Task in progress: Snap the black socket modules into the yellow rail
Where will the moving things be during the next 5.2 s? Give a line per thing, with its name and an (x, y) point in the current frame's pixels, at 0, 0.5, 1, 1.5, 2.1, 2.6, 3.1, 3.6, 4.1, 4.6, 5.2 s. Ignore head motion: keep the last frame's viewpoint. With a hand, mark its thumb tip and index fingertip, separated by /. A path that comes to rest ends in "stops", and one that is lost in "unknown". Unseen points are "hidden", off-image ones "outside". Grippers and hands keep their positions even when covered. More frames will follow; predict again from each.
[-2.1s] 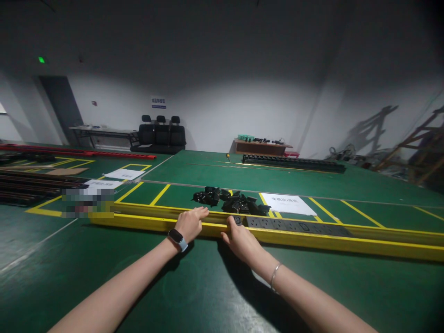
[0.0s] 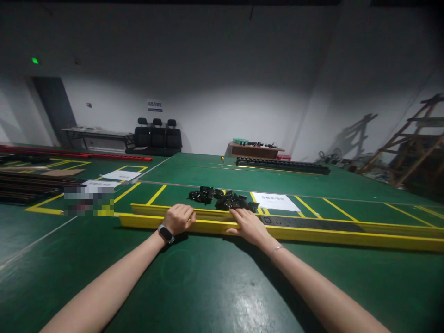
long yellow rail: (281, 231) (318, 234) (316, 232) (300, 228) stops
black socket module: hidden hidden hidden (251, 199) (209, 209) (195, 215) (196, 215) (197, 215) (201, 217) (203, 217) (207, 216)
black socket module: hidden hidden hidden hidden hidden hidden hidden hidden hidden (243, 203) (221, 202)
left hand: (193, 215)/(193, 214) (206, 218)/(208, 212) (209, 228)/(209, 207) (211, 220)/(210, 206) (209, 215)/(207, 200) (193, 210)/(199, 207) (192, 219)/(198, 208) (193, 222)/(198, 209) (197, 225)/(196, 213) (198, 224)/(198, 219) (199, 222)/(199, 218)
right hand: (228, 231)/(230, 211) (307, 220)/(301, 220) (276, 204)/(273, 200) (251, 204)/(250, 201) (214, 218)/(212, 208) (223, 219)/(219, 214) (224, 219)/(220, 214) (223, 220)/(220, 215) (223, 219)/(220, 214) (243, 202)/(247, 198) (225, 202)/(225, 198)

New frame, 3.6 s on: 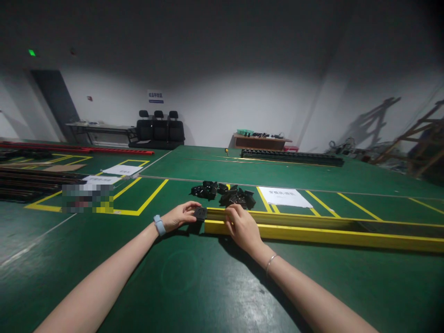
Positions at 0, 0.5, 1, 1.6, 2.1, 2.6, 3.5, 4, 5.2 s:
black socket module: (200, 214) (204, 215) (207, 215) (211, 214) stops
black socket module: hidden hidden (250, 198) (226, 199) (217, 205) (203, 209) (199, 216) stops
left hand: (196, 221)/(201, 206) (201, 224)/(200, 211) (201, 223)/(201, 217) (202, 221)/(202, 217) (206, 215)/(204, 215) (202, 204)/(203, 202) (202, 209)/(201, 214) stops
right hand: (229, 219)/(225, 213) (229, 218)/(225, 213) (251, 198)/(254, 193) (230, 199)/(231, 194) (223, 204)/(225, 197) (210, 217)/(211, 203) (212, 230)/(213, 217) stops

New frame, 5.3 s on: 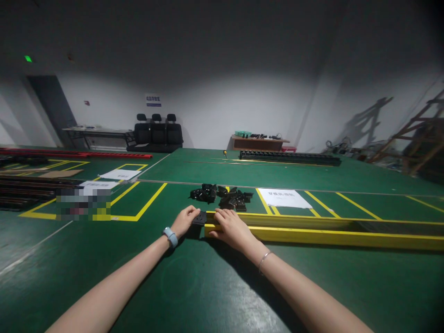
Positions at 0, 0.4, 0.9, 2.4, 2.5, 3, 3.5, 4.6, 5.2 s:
black socket module: (210, 217) (214, 220) hidden (237, 219) (237, 219) hidden hidden hidden hidden
black socket module: (200, 218) (203, 220) (210, 218) (225, 219) (225, 219) (225, 219) hidden hidden hidden
black socket module: hidden hidden hidden (232, 202) (232, 201) (213, 199) (203, 218) stops
left hand: (201, 210)/(198, 217) (201, 209)/(198, 221) (199, 207)/(204, 219) (198, 206)/(203, 219) (198, 206)/(203, 219) (201, 207)/(204, 203) (202, 210)/(203, 210) (198, 213)/(198, 213) (198, 213)/(198, 213)
right hand: (212, 234)/(213, 220) (212, 233)/(210, 211) (212, 234)/(205, 218) (234, 208)/(231, 199) (233, 209)/(231, 200) (217, 202)/(221, 195) (213, 229)/(213, 214) (215, 231)/(219, 223) (215, 231)/(219, 222)

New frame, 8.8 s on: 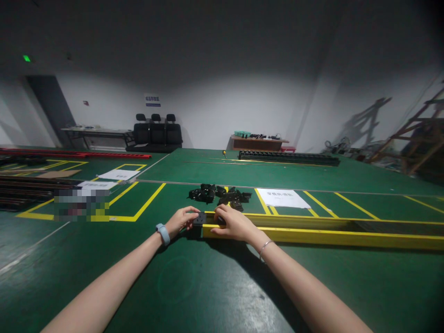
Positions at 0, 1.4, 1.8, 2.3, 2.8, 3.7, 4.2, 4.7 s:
black socket module: (199, 218) (223, 218) stops
black module with indicator light: hidden hidden (231, 203) (202, 200) (194, 204) (197, 218) (201, 219) (211, 218)
left hand: (199, 214)/(200, 213) (199, 211)/(197, 214) (199, 211)/(198, 214) (201, 212)/(196, 197) (201, 211)/(194, 194) (197, 227)/(199, 212) (199, 225)/(198, 214) (201, 224)/(207, 220)
right hand: (214, 231)/(216, 220) (218, 210)/(218, 210) (233, 205)/(235, 208) (219, 198)/(206, 196) (212, 205)/(208, 198) (217, 216)/(212, 213) (217, 214)/(213, 210) (216, 208)/(214, 208)

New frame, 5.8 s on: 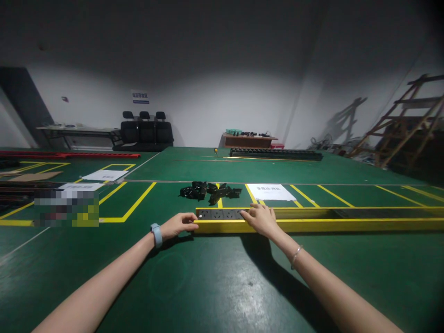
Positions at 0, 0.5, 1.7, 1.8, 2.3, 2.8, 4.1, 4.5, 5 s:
black socket module: (243, 215) (244, 214) (252, 213) (252, 213) (257, 212) hidden (272, 214) (272, 214) hidden
black socket module: (230, 215) (230, 215) (230, 215) (230, 215) (230, 215) (230, 215) (239, 215) (244, 215) (255, 217)
right hand: (242, 211)/(246, 220) (244, 211)/(248, 220) (249, 213)/(255, 206) (250, 213)/(255, 207) (256, 213)/(256, 206) (253, 214)/(250, 208) (233, 226)/(237, 220) (235, 227)/(243, 220) (255, 230)/(248, 218)

